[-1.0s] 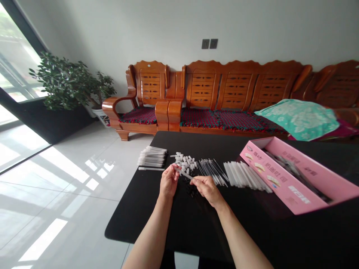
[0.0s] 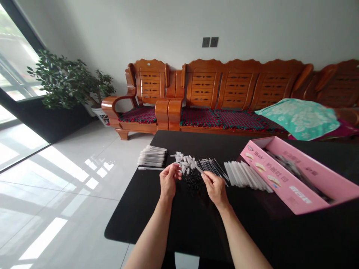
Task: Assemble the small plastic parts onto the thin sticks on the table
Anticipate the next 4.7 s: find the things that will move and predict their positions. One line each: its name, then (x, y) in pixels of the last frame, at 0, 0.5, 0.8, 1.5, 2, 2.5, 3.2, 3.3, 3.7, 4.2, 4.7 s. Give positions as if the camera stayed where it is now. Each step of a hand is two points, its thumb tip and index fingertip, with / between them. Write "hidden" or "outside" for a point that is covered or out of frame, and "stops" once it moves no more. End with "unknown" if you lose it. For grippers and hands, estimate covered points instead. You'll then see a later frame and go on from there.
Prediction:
translucent white pen barrel: (201, 171) (246, 171) (252, 176) hidden hidden hidden hidden hidden hidden hidden hidden
translucent white pen barrel: (151, 168) (151, 168) (151, 168) (151, 169) (153, 176) (176, 167) (183, 167) (179, 168) stops
left hand: (173, 163)/(177, 166) (177, 168)/(175, 167) (178, 170)/(176, 167) (157, 171)/(159, 166) (160, 174)/(163, 172) (181, 168)/(185, 167) (180, 166)/(183, 169) (179, 165)/(182, 166) stops
right hand: (204, 176)/(201, 178) (247, 177)/(248, 177) (249, 177)/(251, 176) (228, 173)/(227, 170) (225, 172)/(223, 170) (197, 168)/(193, 170) (196, 172)/(194, 176) (195, 173)/(193, 177) (196, 172)/(194, 180) (192, 175)/(193, 180) (192, 175)/(192, 179)

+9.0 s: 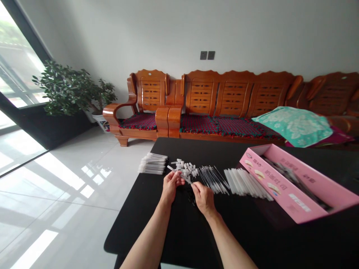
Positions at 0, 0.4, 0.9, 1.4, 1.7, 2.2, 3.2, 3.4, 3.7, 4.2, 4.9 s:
translucent white pen barrel: (180, 176) (180, 175) (176, 172) (176, 172) (172, 173) (184, 176) (188, 177) (187, 176) (188, 176) (205, 169) (248, 180)
small white pen cap: hidden hidden hidden hidden hidden (173, 167) (179, 171) (178, 172) (178, 172) (180, 172) (175, 172)
thin pen refill: hidden hidden hidden (193, 184) (207, 180) hidden hidden hidden hidden hidden hidden
left hand: (180, 172)/(182, 173) (180, 171)/(182, 173) (175, 170)/(177, 171) (177, 170)/(179, 171) (169, 169)/(170, 169) (183, 174)/(184, 172) (180, 169)/(182, 169) (178, 168)/(180, 169) (178, 168)/(180, 169) (180, 170)/(181, 169) (178, 174)/(176, 169)
right hand: (193, 184)/(191, 186) (193, 184)/(191, 185) (198, 188)/(197, 189) (198, 185)/(196, 187) (211, 180)/(209, 182) (210, 180)/(208, 179) (198, 179)/(196, 188) (196, 179)/(195, 186) (197, 179)/(193, 185) (212, 176)/(210, 175) (246, 184)/(250, 182)

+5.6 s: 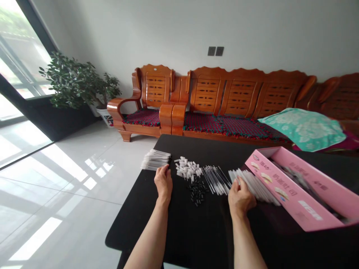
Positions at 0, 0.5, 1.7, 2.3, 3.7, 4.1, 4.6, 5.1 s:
translucent white pen barrel: hidden (155, 171) (183, 182) (185, 174) stops
left hand: (168, 170)/(169, 165) (164, 174)/(165, 169) (199, 182)/(204, 179) (188, 170)/(190, 173) stops
right hand: (236, 180)/(238, 177) (236, 181)/(237, 177) (201, 180)/(199, 185) (203, 178)/(200, 188) (198, 182)/(197, 187) stops

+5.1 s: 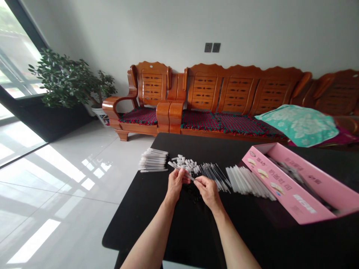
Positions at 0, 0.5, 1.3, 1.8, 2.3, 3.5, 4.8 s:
translucent white pen barrel: (182, 172) (176, 170) (172, 171) (183, 176) (188, 174) (187, 175) (222, 169)
left hand: (185, 168)/(187, 173) (178, 166)/(181, 170) (172, 165)/(175, 168) (189, 173)/(192, 173) (180, 167)/(184, 166) stops
right hand: (195, 181)/(194, 184) (196, 183)/(197, 185) (228, 180)/(226, 181) (198, 179)/(196, 184) (198, 180)/(194, 186) (197, 179)/(193, 184) (227, 175)/(227, 174)

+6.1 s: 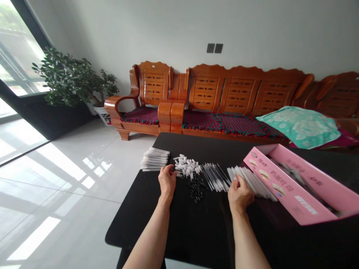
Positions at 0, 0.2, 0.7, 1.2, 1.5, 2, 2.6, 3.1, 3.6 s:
translucent white pen barrel: (155, 170) (155, 170) (158, 169) (160, 171) (159, 174) (182, 169) (187, 170) stops
left hand: (175, 171)/(174, 166) (166, 170)/(166, 166) (166, 172)/(167, 169) (170, 173)/(171, 171) (169, 173)/(172, 172) (191, 174)/(196, 173) (190, 169)/(191, 170) stops
right hand: (236, 178)/(236, 175) (236, 179)/(236, 176) (235, 179)/(234, 176) (232, 178)/(231, 174) (231, 178)/(230, 174) (204, 177)/(200, 176) (201, 178)/(198, 181) (199, 179)/(197, 184) (199, 179)/(197, 185)

